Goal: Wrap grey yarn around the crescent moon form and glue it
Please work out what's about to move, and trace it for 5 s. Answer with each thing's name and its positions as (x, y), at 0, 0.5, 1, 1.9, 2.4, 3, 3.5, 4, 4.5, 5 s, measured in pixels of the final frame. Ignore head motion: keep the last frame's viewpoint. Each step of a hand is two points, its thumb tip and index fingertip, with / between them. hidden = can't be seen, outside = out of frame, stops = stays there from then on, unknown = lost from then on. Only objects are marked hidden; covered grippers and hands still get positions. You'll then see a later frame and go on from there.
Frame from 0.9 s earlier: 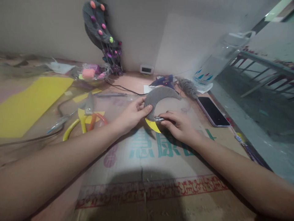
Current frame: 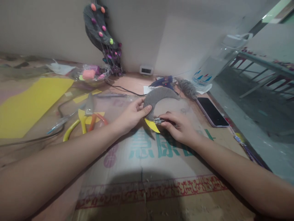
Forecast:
grey yarn-wrapped crescent moon with yellow tip: (153, 98) (152, 99) (157, 115) (161, 107) (168, 102) (171, 100) (167, 102) (173, 98) (169, 101) (166, 105)
small black thread snips: (158, 120) (159, 119) (163, 114) (175, 110) (184, 108) (188, 107) (185, 109) (191, 107) (187, 107) (180, 110)
left hand: (154, 108)/(155, 100) (154, 106)/(152, 100) (157, 114)/(157, 115) (155, 111)/(157, 116) (161, 119)/(156, 123) (150, 115)/(153, 107) (157, 117)/(154, 120) (154, 125)/(154, 127) (162, 124)/(156, 123) (156, 122)/(155, 125)
right hand: (162, 123)/(158, 120) (162, 122)/(159, 117) (163, 118)/(160, 112) (161, 112)/(166, 117) (168, 106)/(175, 115) (172, 104)/(176, 113) (168, 107)/(173, 114) (175, 103)/(177, 108) (171, 105)/(169, 121) (164, 109)/(166, 123)

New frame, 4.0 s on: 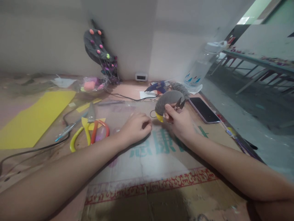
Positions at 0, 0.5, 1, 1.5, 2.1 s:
grey yarn-wrapped crescent moon with yellow tip: (164, 100) (160, 103) (159, 107) (162, 104) (162, 104)
small black thread snips: (180, 106) (175, 106) (170, 109) (173, 108) (173, 109)
left hand: (151, 125)/(151, 128) (157, 123)/(152, 123) (152, 123)/(151, 125) (151, 117)/(154, 118) (148, 116)/(153, 115)
right hand: (166, 104)/(169, 109) (162, 106)/(162, 120) (156, 110)/(160, 122) (160, 108)/(162, 120) (161, 108)/(163, 119)

